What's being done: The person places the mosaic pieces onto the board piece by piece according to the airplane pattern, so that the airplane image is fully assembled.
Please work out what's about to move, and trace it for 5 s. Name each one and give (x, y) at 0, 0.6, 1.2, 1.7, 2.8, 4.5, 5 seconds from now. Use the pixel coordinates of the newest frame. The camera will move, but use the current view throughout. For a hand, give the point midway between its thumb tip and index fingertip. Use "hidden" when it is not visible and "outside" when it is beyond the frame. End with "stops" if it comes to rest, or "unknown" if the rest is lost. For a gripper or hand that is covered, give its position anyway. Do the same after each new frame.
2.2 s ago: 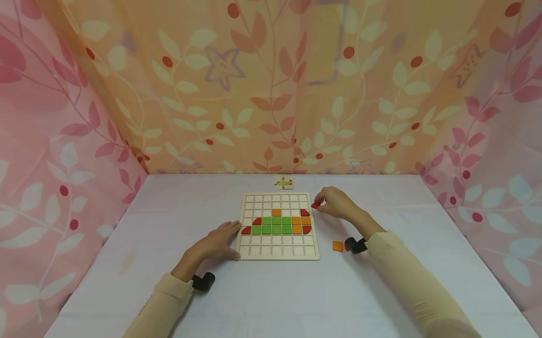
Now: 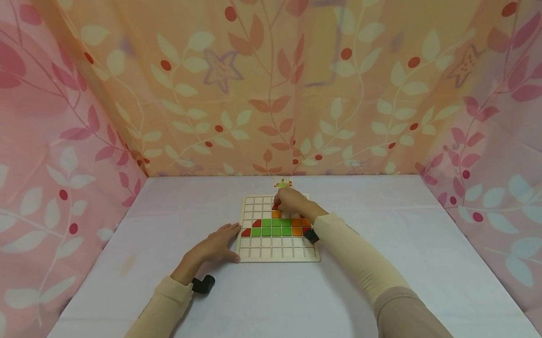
orange square mosaic piece: (337, 248) (337, 248) (337, 248) (337, 248) (338, 247) (326, 242) (314, 240)
right hand: (275, 209) (276, 205) (299, 212) (322, 233) (336, 252) (323, 246) (311, 243)

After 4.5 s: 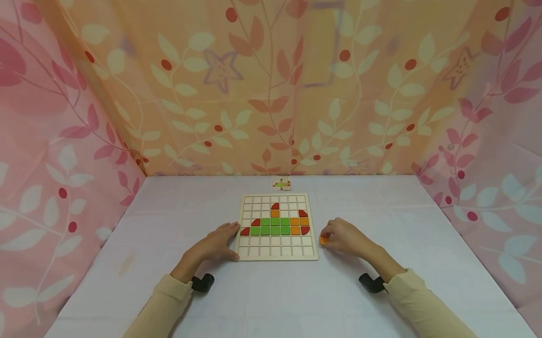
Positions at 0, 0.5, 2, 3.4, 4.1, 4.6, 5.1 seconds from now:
orange square mosaic piece: (324, 240) (313, 238) (276, 239) stops
right hand: (322, 245) (309, 242) (273, 242) (279, 242) (319, 242) (340, 247) (351, 246)

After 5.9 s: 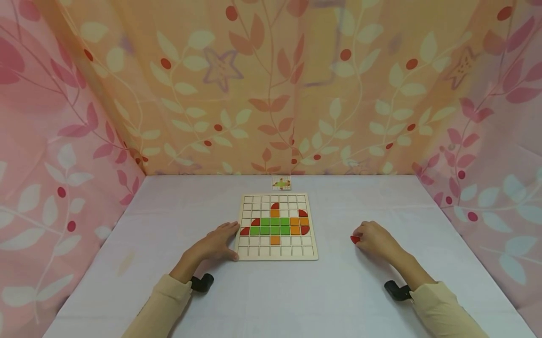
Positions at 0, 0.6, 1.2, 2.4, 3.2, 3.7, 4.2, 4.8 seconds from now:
red quarter-circle mosaic piece: (356, 239) (356, 240) (356, 240) (344, 237) (317, 237) (298, 241) (281, 244) (277, 249)
right hand: (357, 243) (357, 244) (358, 244) (345, 240) (317, 239) (298, 245) (282, 248) (276, 255)

